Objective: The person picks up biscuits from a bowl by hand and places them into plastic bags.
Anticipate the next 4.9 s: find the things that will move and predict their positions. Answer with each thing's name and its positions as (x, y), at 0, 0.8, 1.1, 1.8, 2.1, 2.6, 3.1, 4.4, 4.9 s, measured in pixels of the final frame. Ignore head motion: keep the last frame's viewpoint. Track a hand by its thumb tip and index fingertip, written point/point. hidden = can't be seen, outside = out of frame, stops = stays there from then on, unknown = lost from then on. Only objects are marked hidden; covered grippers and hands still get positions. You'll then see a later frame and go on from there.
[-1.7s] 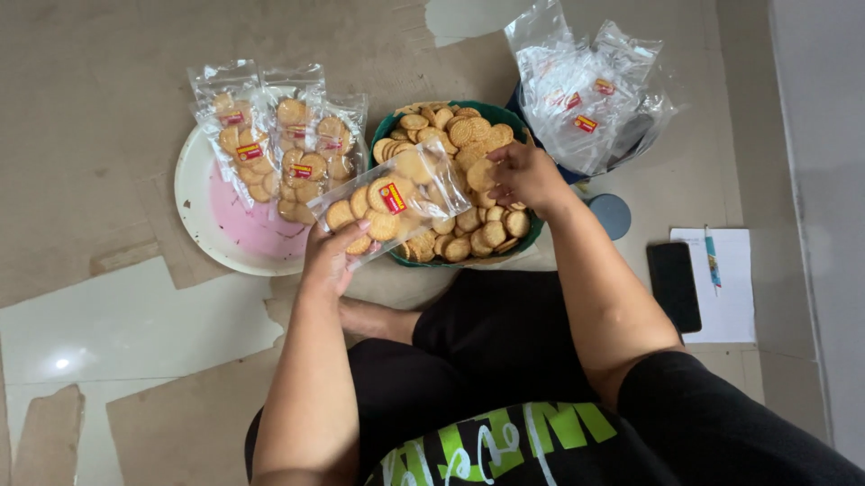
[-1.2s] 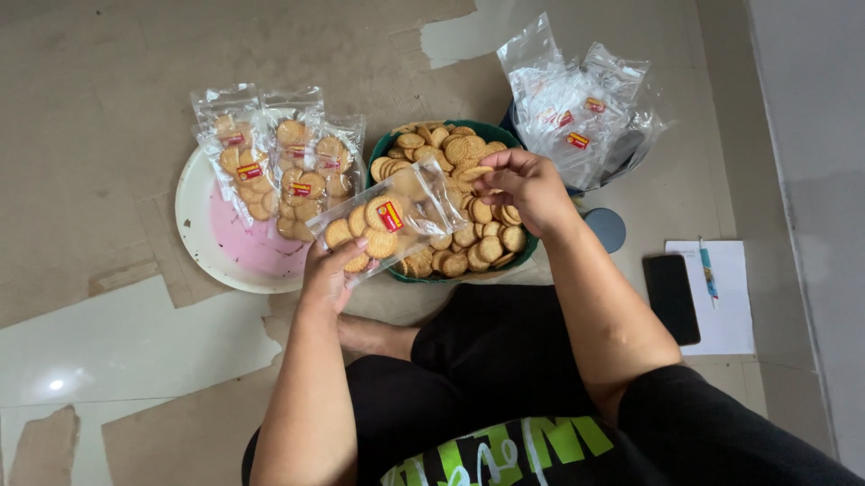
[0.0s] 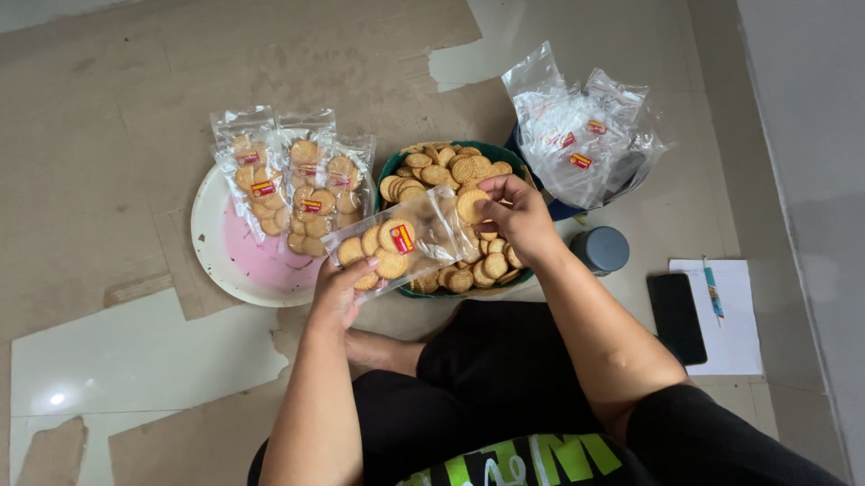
clear zip bag of biscuits with red label: (397, 242) (398, 247) (400, 253) (406, 256) (435, 283) (432, 279) (425, 275) (395, 252) (397, 258)
round golden biscuit: (473, 207) (449, 244) (445, 256) (432, 262) (458, 272) hidden hidden hidden hidden
left hand: (378, 259)/(367, 245) (380, 261)/(368, 246) (383, 262)/(374, 245) (380, 263)/(379, 246) (394, 277)/(415, 276) (432, 304)/(427, 275) (436, 287)/(428, 273) (400, 264)/(392, 235) (404, 268)/(397, 241)
right hand: (477, 203)/(479, 188) (462, 234)/(457, 221) (461, 249)/(456, 228) (446, 255)/(435, 244) (463, 270)/(461, 262) (452, 272)/(454, 268) (449, 264)/(448, 253) (487, 222)/(491, 215) (479, 205)/(474, 194)

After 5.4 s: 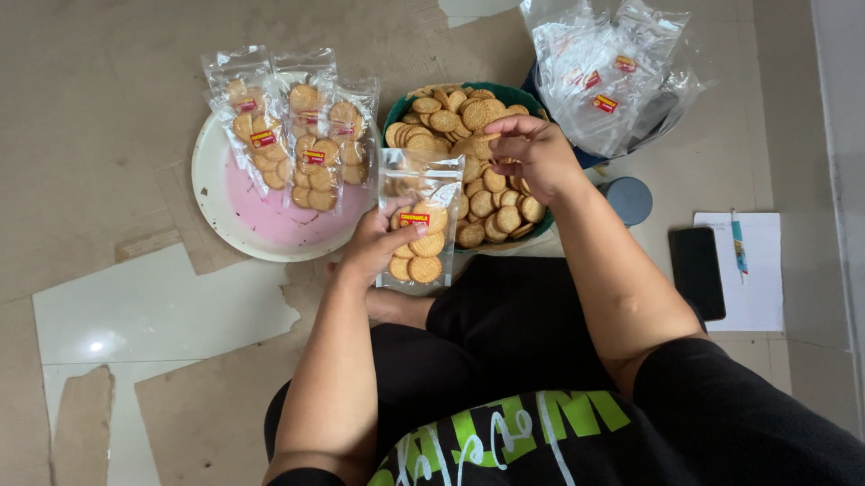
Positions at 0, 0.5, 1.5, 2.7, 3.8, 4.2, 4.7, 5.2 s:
clear zip bag of biscuits with red label: (418, 221) (427, 230) (436, 238) (438, 231) (430, 217) (438, 233) stops
round golden biscuit: (485, 138) (468, 143) (452, 210) (434, 213) hidden hidden hidden hidden
left hand: (426, 231)/(416, 202) (436, 246)/(431, 212) (442, 259)/(441, 228) (449, 243)/(443, 223) (430, 207)/(429, 202) (425, 205)/(428, 200) (412, 195)/(422, 192) (414, 196)/(416, 195)
right hand: (493, 145)/(491, 130) (475, 149)/(482, 128) (470, 201)/(464, 199) (451, 217)/(448, 196) (435, 193)/(446, 151) (430, 206)/(432, 194) (428, 201)/(436, 192) (437, 181)/(449, 189)

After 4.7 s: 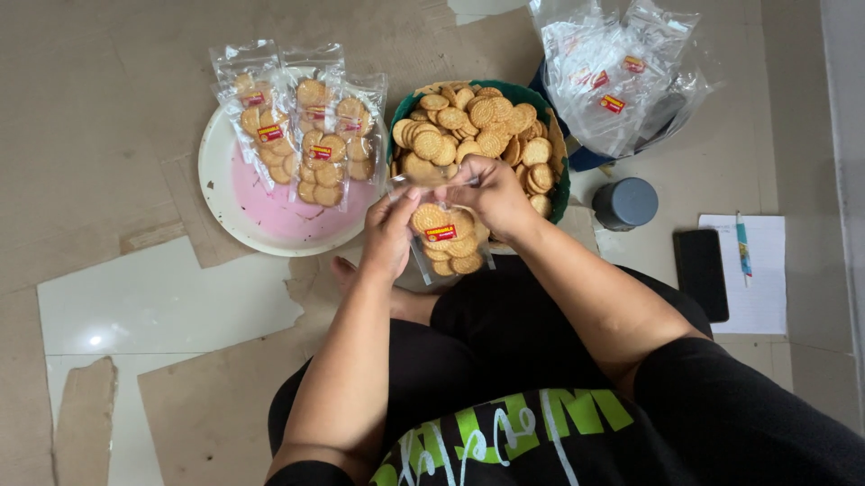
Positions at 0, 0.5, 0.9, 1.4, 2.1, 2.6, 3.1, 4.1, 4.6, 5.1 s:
left hand: (416, 190)/(425, 188) (417, 192)/(419, 191) (430, 197)/(428, 198) (399, 186)/(399, 194) (425, 197)/(425, 196) (420, 194)/(419, 195) (418, 194)/(418, 193) (418, 190)/(419, 193) (422, 197)/(419, 195) (411, 189)/(409, 196)
right hand: (432, 196)/(439, 188) (441, 177)/(453, 185) (428, 200)/(440, 189) (444, 172)/(452, 179) (431, 196)/(439, 191) (433, 180)/(440, 190) (432, 193)/(443, 190) (435, 184)/(452, 185) (426, 197)/(440, 198) (443, 180)/(457, 183)

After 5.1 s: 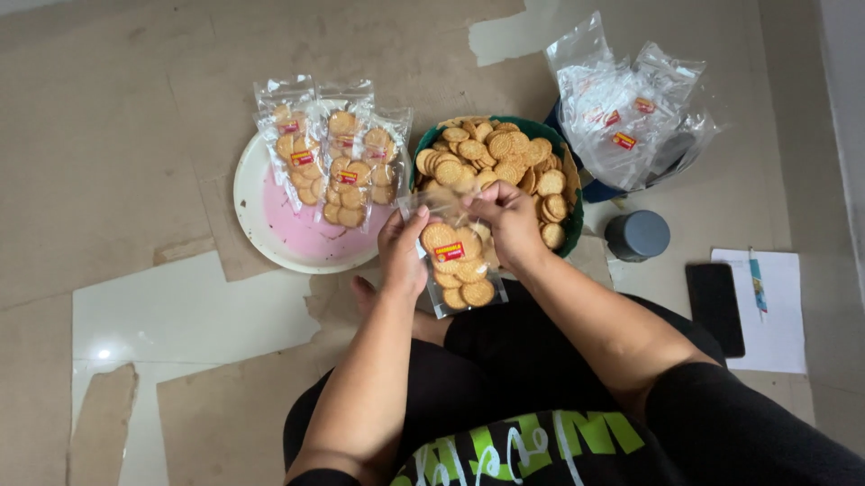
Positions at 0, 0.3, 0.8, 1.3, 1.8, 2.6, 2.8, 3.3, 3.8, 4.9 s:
clear zip bag of biscuits with red label: (453, 252) (458, 256) (456, 256) (460, 254) (459, 255) (458, 256) (460, 255) (465, 259) (462, 253) (480, 233)
left hand: (426, 208)/(424, 215) (446, 214)/(442, 214) (445, 213)/(441, 211) (430, 207)/(432, 216) (443, 213)/(439, 215) (446, 215)/(442, 215) (443, 215)/(438, 213) (446, 212)/(446, 215) (436, 211)/(436, 214) (433, 214)/(431, 220)
right hand: (457, 201)/(471, 205) (458, 205)/(468, 209) (446, 211)/(457, 213) (459, 203)/(474, 206) (447, 211)/(462, 214) (447, 216)/(453, 215) (451, 214)/(463, 214) (453, 213)/(464, 216) (462, 204)/(472, 210) (481, 191)/(484, 193)

